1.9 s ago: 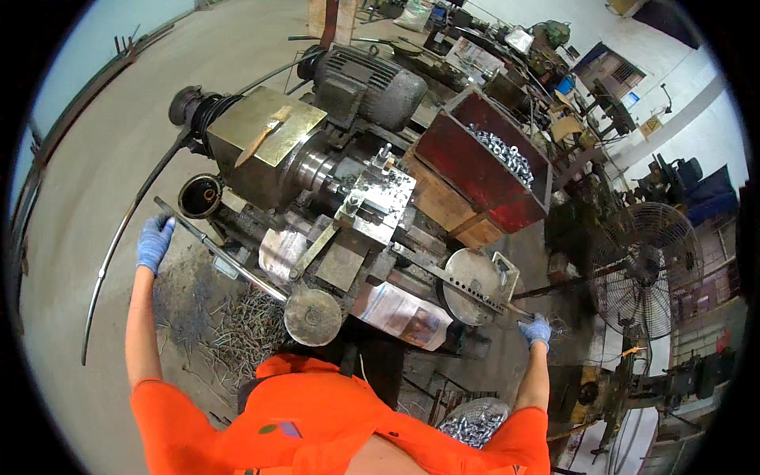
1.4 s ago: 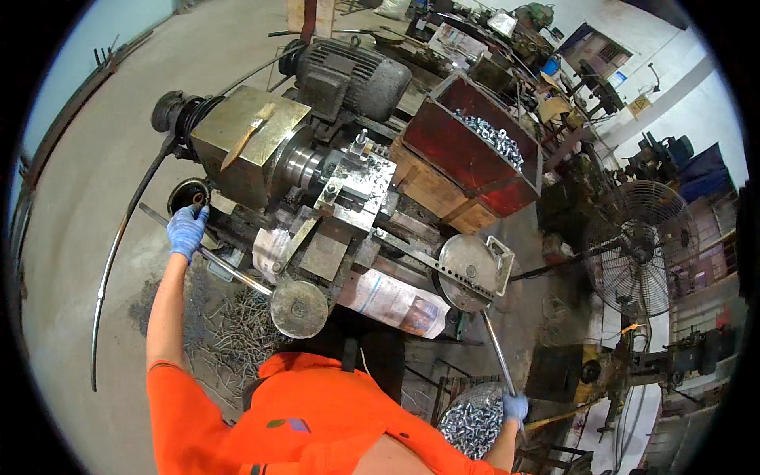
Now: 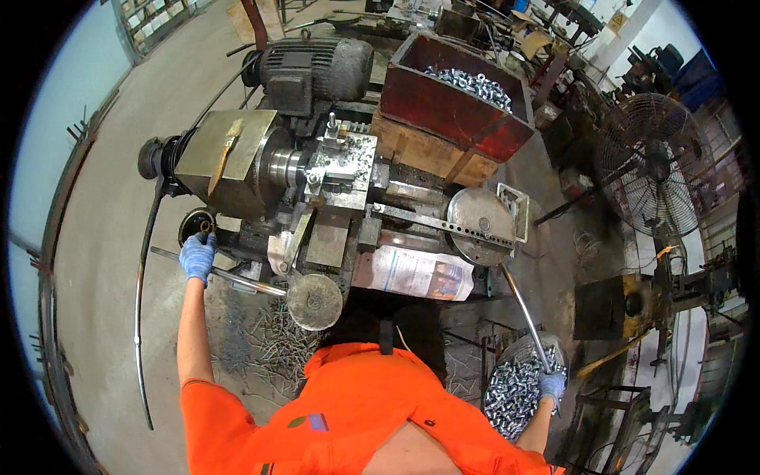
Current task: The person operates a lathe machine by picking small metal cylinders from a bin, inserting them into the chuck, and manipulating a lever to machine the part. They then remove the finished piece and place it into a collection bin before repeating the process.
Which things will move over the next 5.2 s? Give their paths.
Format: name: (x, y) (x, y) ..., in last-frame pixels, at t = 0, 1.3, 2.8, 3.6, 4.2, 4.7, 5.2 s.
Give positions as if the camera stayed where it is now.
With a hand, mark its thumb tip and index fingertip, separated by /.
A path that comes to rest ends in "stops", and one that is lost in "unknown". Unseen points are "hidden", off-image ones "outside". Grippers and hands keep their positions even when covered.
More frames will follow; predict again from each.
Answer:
steel feed lever on large disc: (530, 325) (525, 329) (521, 329) (551, 295) (558, 242) stops
left hand: (213, 234)/(206, 236) (210, 232)/(204, 233) (209, 233)/(203, 233) (208, 235)/(204, 236) (213, 236)/(209, 238) (214, 234)/(210, 237) (176, 265)/(180, 261)
right hand: (542, 374)/(551, 378) (535, 379)/(544, 386) (530, 384)/(539, 389) (554, 298)/(567, 293) (490, 233)/(494, 225) (433, 260)/(437, 248) (463, 348)/(470, 346)

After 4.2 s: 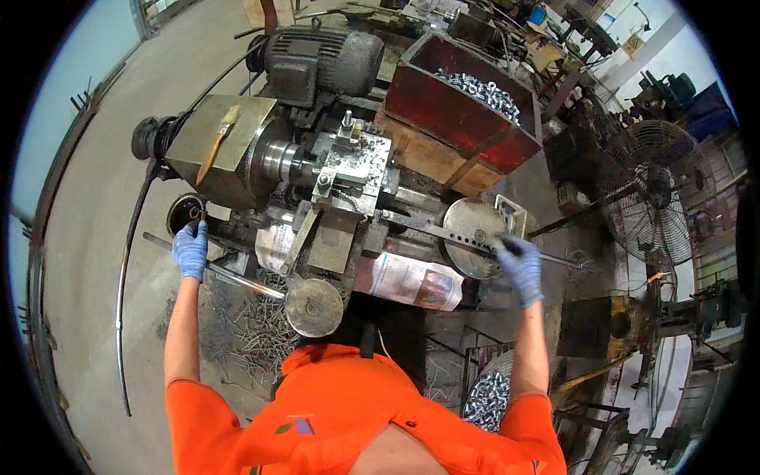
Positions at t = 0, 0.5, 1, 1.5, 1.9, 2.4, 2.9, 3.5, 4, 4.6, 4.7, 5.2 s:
wooden-handled brush: (218, 141) (218, 141) (218, 141) (218, 141) (218, 141) (218, 141) (218, 141) (218, 141) (224, 133) (286, 202) (282, 198) (219, 131)
long curved chuck lever: (122, 283) (122, 283) (122, 283) (122, 283) (122, 283) (127, 275) (149, 277) (142, 269) (139, 301) stops
left hand: (204, 221)/(200, 223) (206, 221)/(201, 222) (163, 249)/(168, 245) (237, 260)/(227, 258) (233, 268)/(227, 266) (142, 249)/(141, 246) (155, 294)/(152, 309) (156, 263)/(141, 252) (226, 165)/(214, 141) (299, 200)/(299, 189) (288, 201)/(287, 192) (203, 160)/(200, 142)
right hand: (492, 248)/(496, 240) (432, 271)/(437, 259) (448, 356)/(455, 355) (445, 355)/(452, 354) (459, 342)/(468, 339) (337, 201)/(351, 176) (281, 187)/(308, 170) (300, 168)/(334, 158) (473, 162)/(489, 146) (475, 283)/(485, 273) (476, 284)/(485, 275) (519, 322)/(525, 324)

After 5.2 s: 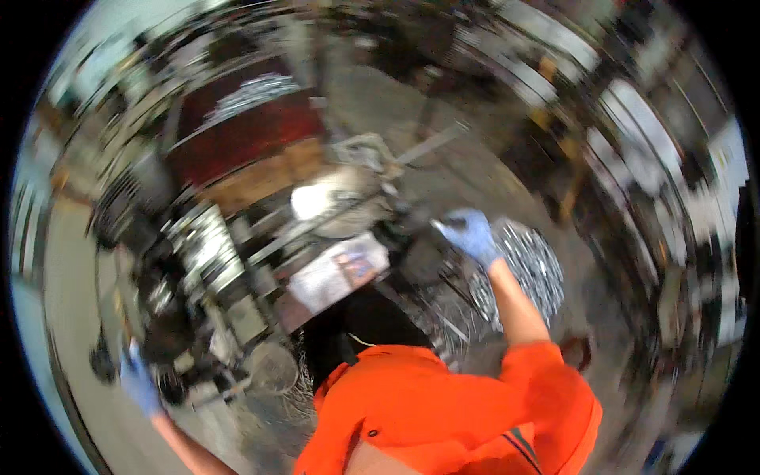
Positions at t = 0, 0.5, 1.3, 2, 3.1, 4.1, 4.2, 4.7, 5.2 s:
long curved chuck lever: (194, 467) (194, 467) (194, 467) (193, 462) (195, 447) (180, 453) (190, 472) stops
small metal cylinder: hidden (510, 242) (506, 228) (184, 284) (177, 290) (182, 287) stops
left hand: (133, 349)/(123, 340) (209, 361)/(215, 367) (214, 367)/(215, 374) (179, 457)/(181, 459) (219, 470)/(217, 473) (194, 455)/(191, 458) (212, 420)/(207, 421) (200, 383)/(199, 386) (180, 418)/(189, 424)
right hand: (438, 226)/(449, 220) (511, 246)/(522, 249) (493, 230)/(500, 228) (204, 311)/(196, 280) (180, 316)/(177, 294) (185, 292)/(184, 266) (221, 255)/(223, 230) (405, 185)/(414, 174) (424, 170)/(432, 158)

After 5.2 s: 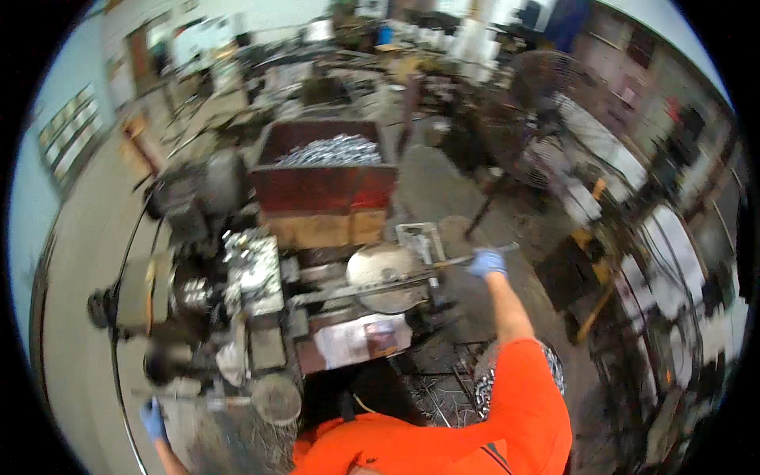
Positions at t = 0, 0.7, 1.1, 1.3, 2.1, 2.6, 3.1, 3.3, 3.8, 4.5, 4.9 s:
steel feed lever on large disc: (480, 255) (496, 319) (494, 321) (494, 323) (490, 325) (489, 326) (489, 327) (488, 328) (486, 332) (487, 336) (487, 340)
lathe carriage with steel tool block: (254, 272) (256, 277) (252, 280) (251, 279) (247, 282) stops
left hand: (153, 399)/(158, 408) (161, 385)/(166, 389) stops
right hand: (464, 267)/(473, 257) (532, 352)/(543, 349) (529, 359)/(541, 355) (528, 360)/(542, 356) (529, 363)/(539, 362) (528, 365)/(538, 363) (527, 366)/(538, 367) (528, 368)/(538, 368) (527, 370)/(537, 371) (524, 375)/(535, 374) (522, 377)/(533, 376)

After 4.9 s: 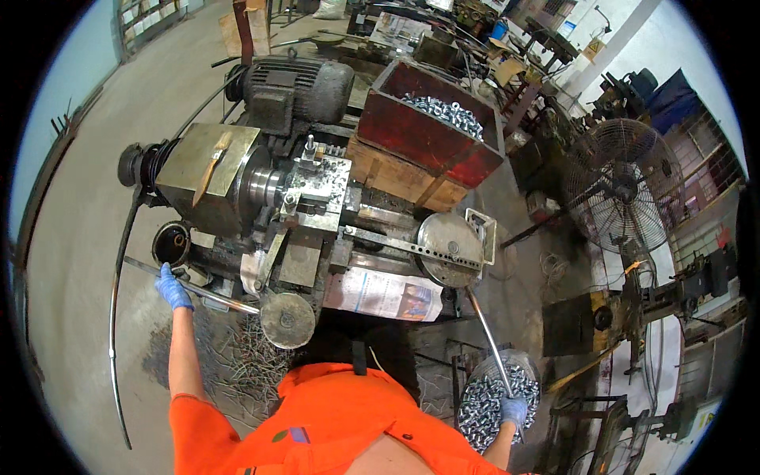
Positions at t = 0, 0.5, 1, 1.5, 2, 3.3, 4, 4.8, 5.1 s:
wooden-handled brush: (211, 166) (211, 166) (211, 166) (211, 166) (211, 166) (211, 166) (213, 170) (249, 209) (215, 162)
steel feed lever on large disc: (494, 349) (494, 347) (523, 309) (523, 264) stops
long curved chuck lever: (113, 313) (113, 313) (113, 313) (113, 313) (113, 313) (138, 305) (142, 311) stops
left hand: (165, 262)/(173, 266) (167, 261)/(173, 266) (166, 267)/(173, 272) (174, 290)/(176, 291) (222, 298)/(214, 301) (145, 320)/(137, 327) (212, 192)/(202, 175) (245, 219)/(243, 207) (205, 189)/(199, 175)
right hand: (505, 398)/(513, 401) (501, 392)/(510, 395) (525, 309)/(535, 306) (492, 291)/(513, 280) (478, 325)/(486, 324) (263, 211)/(284, 193) (433, 220)/(446, 209) (447, 295)/(456, 291) (484, 312)/(494, 312)

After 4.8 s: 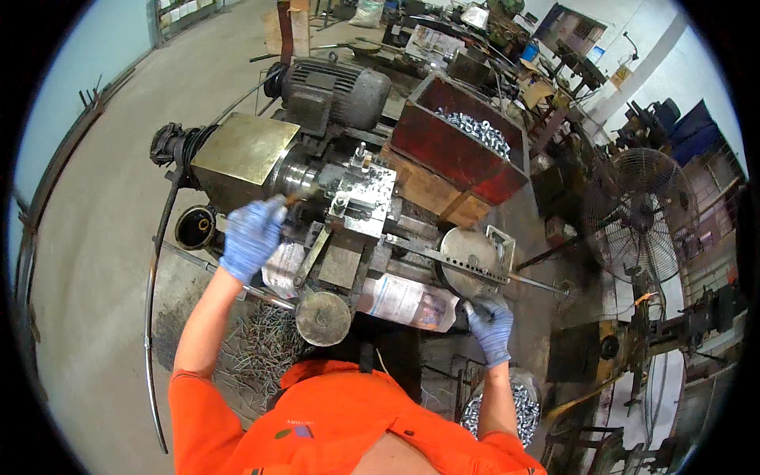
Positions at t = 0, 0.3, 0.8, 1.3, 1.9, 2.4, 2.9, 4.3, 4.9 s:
wooden-handled brush: (289, 201) (255, 152) stops
long curved chuck lever: (150, 304) (150, 304) (150, 304) (150, 304) (150, 304) (150, 304) (150, 304) (120, 266) (116, 279)
small metal cylinder: hidden hidden hidden (458, 396) (414, 307) (376, 286) (344, 231) (346, 191) (321, 195)
left hand: (282, 210)/(282, 199) (243, 176)/(238, 162) (251, 249)/(246, 249) (246, 250)/(242, 247) (380, 260)/(382, 264) (399, 282)/(387, 289) (269, 244)/(270, 241) (122, 261)/(116, 257) (221, 280)/(215, 274)
right hand: (467, 307)/(475, 304) (499, 327)/(508, 328) (499, 404)/(503, 411) (470, 394)/(484, 394) (433, 339)/(442, 320) (379, 317)/(388, 294) (328, 247)/(341, 230) (312, 197)/(335, 193) (506, 278)/(514, 276)

